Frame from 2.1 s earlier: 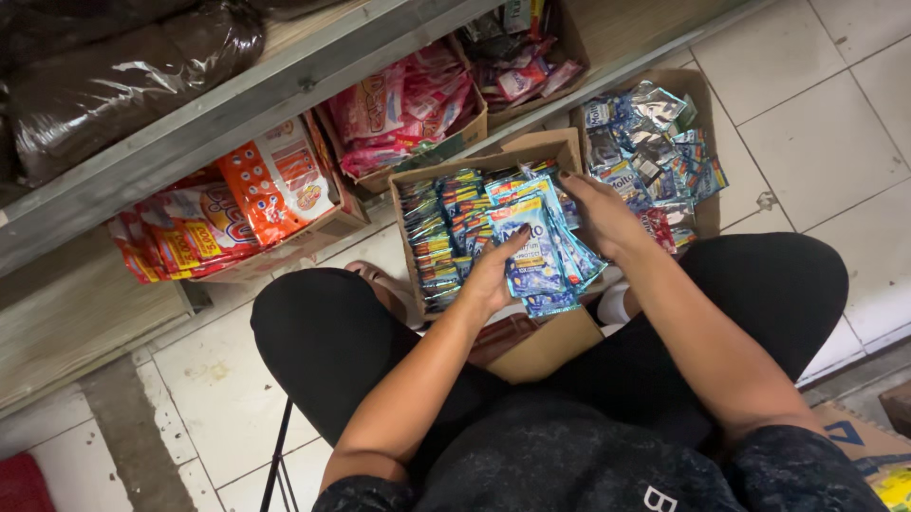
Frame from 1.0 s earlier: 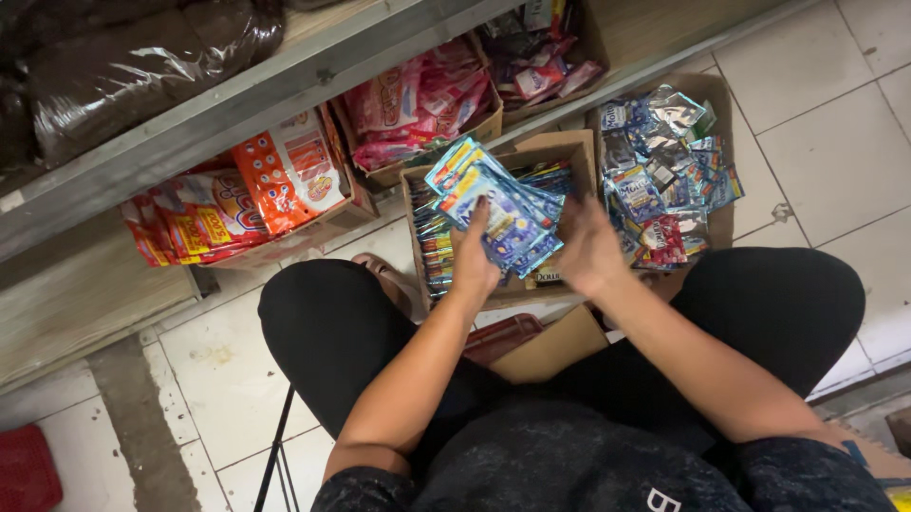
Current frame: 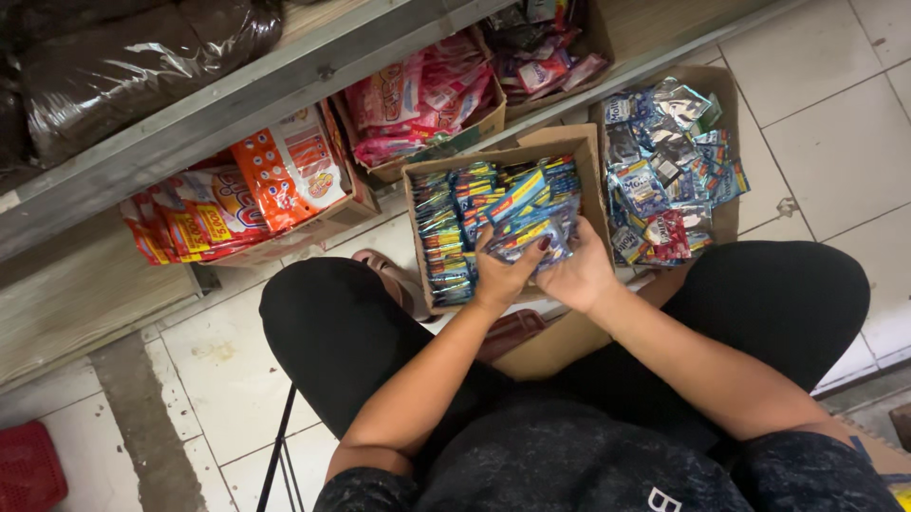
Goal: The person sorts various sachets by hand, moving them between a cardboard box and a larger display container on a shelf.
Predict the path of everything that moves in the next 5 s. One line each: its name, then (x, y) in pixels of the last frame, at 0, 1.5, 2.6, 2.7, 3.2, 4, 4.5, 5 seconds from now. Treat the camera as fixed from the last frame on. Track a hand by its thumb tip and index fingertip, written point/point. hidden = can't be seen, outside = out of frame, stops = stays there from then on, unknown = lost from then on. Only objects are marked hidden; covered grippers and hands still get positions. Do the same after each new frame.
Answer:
stack of blue Molto sachets: (531, 216) (507, 222) (520, 232) (527, 229) (545, 250) (538, 267) (627, 159) (645, 165)
left hand: (544, 243)/(530, 217) (496, 209)/(502, 203) (509, 214)/(512, 202) (514, 215)/(510, 202) (550, 241)/(547, 232) (547, 240)/(530, 229) (498, 224)/(493, 197) (489, 218)/(493, 191)
right hand: (571, 212)/(535, 210) (522, 256)/(517, 219) (527, 253)/(519, 235) (531, 251)/(521, 235) (562, 245)/(563, 178) (539, 268)/(544, 248) (636, 172)/(636, 148) (656, 179)/(659, 152)

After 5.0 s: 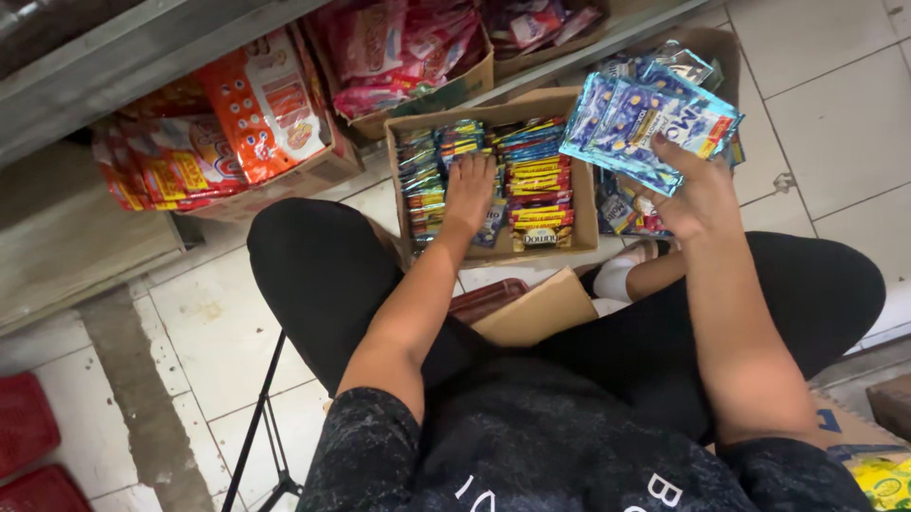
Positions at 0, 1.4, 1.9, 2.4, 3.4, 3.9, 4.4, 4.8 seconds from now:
stack of blue Molto sachets: (648, 128) (495, 175) (482, 179) (481, 185) (479, 176) (485, 176) (478, 173) (477, 175)
left hand: (483, 183)/(488, 155) (498, 221)/(508, 204) (500, 226)/(502, 226) (485, 235)/(484, 233) (476, 212)/(475, 184) (482, 212)/(480, 197) (477, 215)/(477, 202) (482, 221)/(478, 210)
right hand: (658, 143)/(663, 114) (511, 167)/(518, 157) (499, 195)/(486, 178) (507, 210)/(484, 192) (493, 216)/(488, 202) (510, 167)/(508, 135) (505, 187)/(502, 165) (497, 172)/(494, 173)

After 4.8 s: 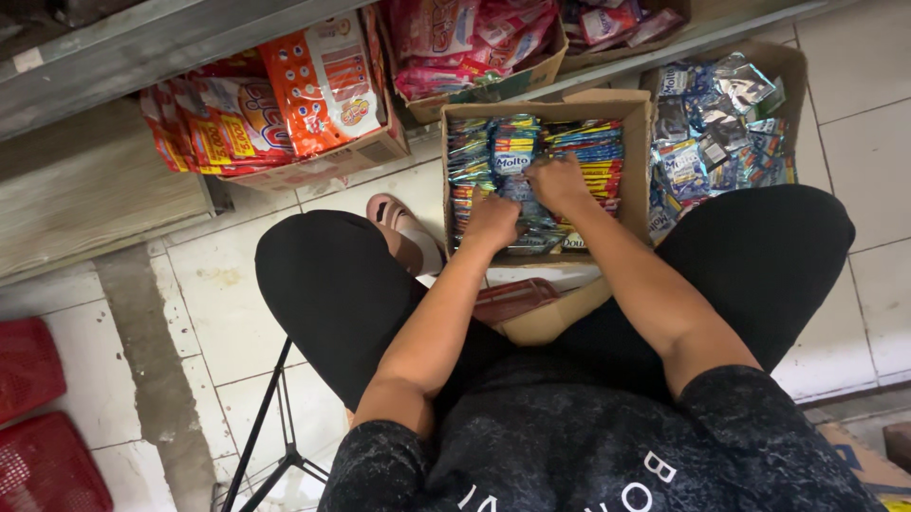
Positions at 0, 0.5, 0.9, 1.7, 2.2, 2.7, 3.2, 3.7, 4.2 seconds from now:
left hand: (517, 230)/(514, 218) (505, 202)/(513, 199) (499, 192)/(500, 185) (495, 184)/(484, 169) (487, 184)/(489, 164) (483, 169)/(483, 153) (488, 170)/(489, 155) (493, 165)/(494, 154) (501, 165)/(502, 155)
right hand: (535, 181)/(531, 181) (530, 178)/(520, 155) (536, 169)/(529, 165) (544, 172)/(552, 170) (549, 192)/(545, 165) (547, 159)/(547, 158) (550, 158)/(537, 169) (553, 174)/(538, 183) (542, 182)/(541, 197)

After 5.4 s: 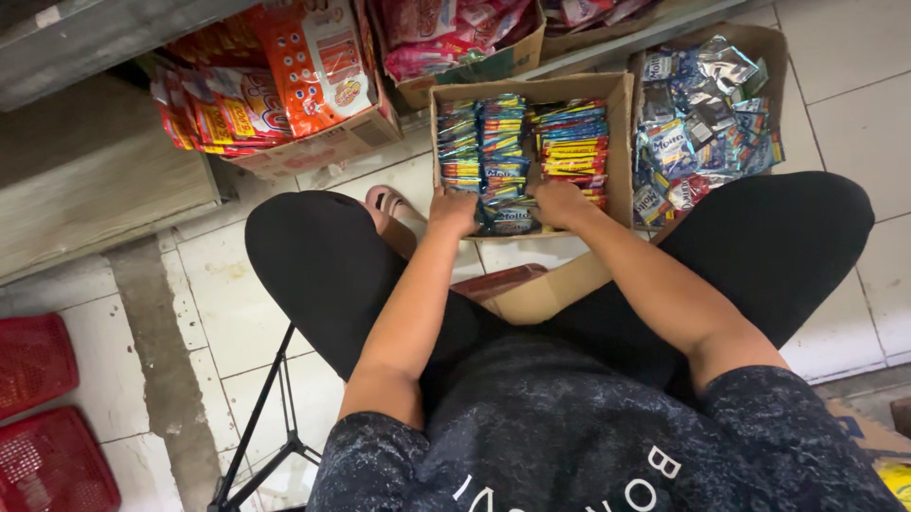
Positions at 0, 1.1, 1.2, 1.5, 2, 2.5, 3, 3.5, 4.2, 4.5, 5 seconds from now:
left hand: (478, 227)/(474, 203) (470, 199)/(469, 199) (468, 198)/(466, 198) (470, 192)/(467, 176) (490, 189)/(496, 153) (495, 196)/(491, 157) (488, 198)/(494, 157) (497, 198)/(498, 161) (505, 198)/(497, 161) (506, 199)/(495, 162) (494, 189)/(486, 156)
right hand: (532, 212)/(533, 198) (519, 207)/(522, 209) (517, 204)/(521, 205) (521, 210)/(515, 195) (526, 206)/(535, 197) (543, 171)/(546, 164) (517, 171)/(520, 168) (520, 170)/(521, 164) (516, 167)/(518, 156) (512, 172)/(519, 161) (507, 201)/(514, 157)

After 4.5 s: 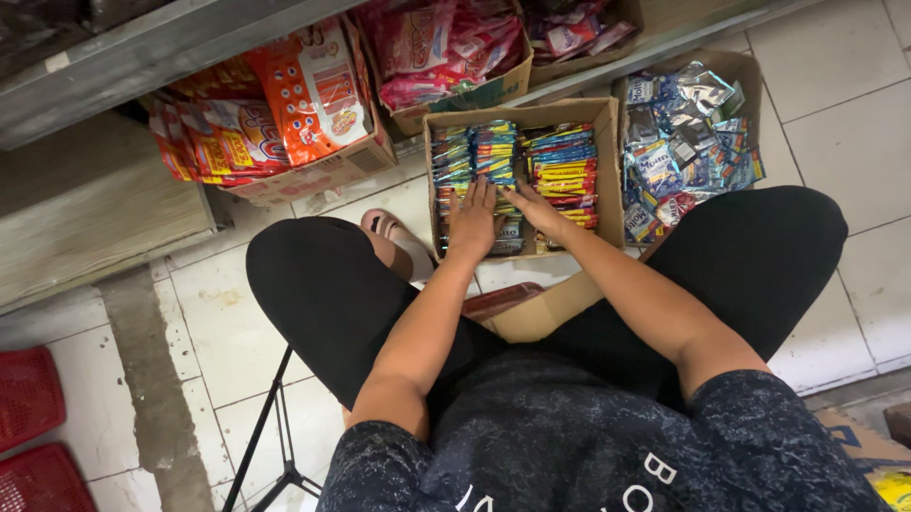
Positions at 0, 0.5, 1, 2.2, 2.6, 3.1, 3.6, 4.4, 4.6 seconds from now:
left hand: (503, 218)/(491, 183) (491, 208)/(483, 177) (493, 209)/(483, 178) (498, 207)/(484, 176) (498, 210)/(482, 175) (499, 214)/(482, 175) (501, 212)/(484, 175) (572, 226)/(572, 183) (572, 226)/(570, 185)
right hand: (508, 192)/(514, 181) (503, 220)/(510, 177) (504, 221)/(508, 179) (507, 205)/(500, 170) (504, 202)/(499, 166) (505, 204)/(502, 170) (508, 205)/(508, 168) (605, 192)/(618, 158) (646, 183)/(666, 160)

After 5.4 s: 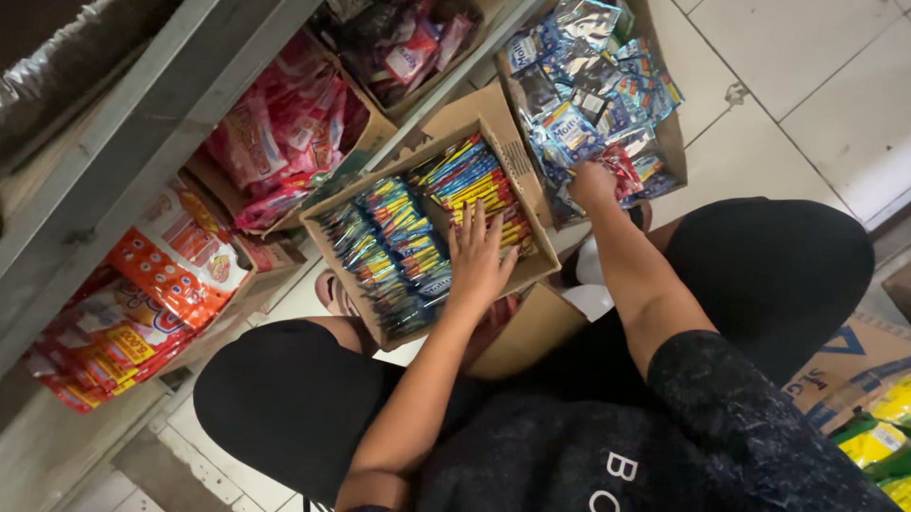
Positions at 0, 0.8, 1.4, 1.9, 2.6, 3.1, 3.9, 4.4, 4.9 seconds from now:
handful of blue Molto sachets: hidden (534, 141) (456, 227) (419, 233) (420, 226) (429, 225) stops
pink sachet: hidden hidden (451, 353) (437, 325) (544, 221) stops
blue Molto sachet: hidden (549, 167) (487, 243) (417, 222) (436, 218) (541, 213) (524, 251) (537, 240) (516, 249)
silver foil sachet: hidden hidden hidden (426, 275) (434, 269) (433, 230) (452, 249) (465, 235) (452, 242)
left hand: (517, 252)/(499, 214) (468, 224)/(442, 191) (446, 267)/(436, 225) (401, 251)/(391, 223) (410, 247)/(395, 223) (414, 253)/(398, 229) (397, 251)/(410, 229) (432, 269)/(423, 240) (416, 246)/(442, 227)
right hand: (574, 184)/(573, 173) (559, 157)/(560, 137) (482, 243)/(470, 217) (498, 229)/(487, 217) (502, 214)/(503, 205) (533, 169)/(528, 145) (486, 228)/(475, 214) (500, 207)/(482, 192) (485, 203)/(490, 213)

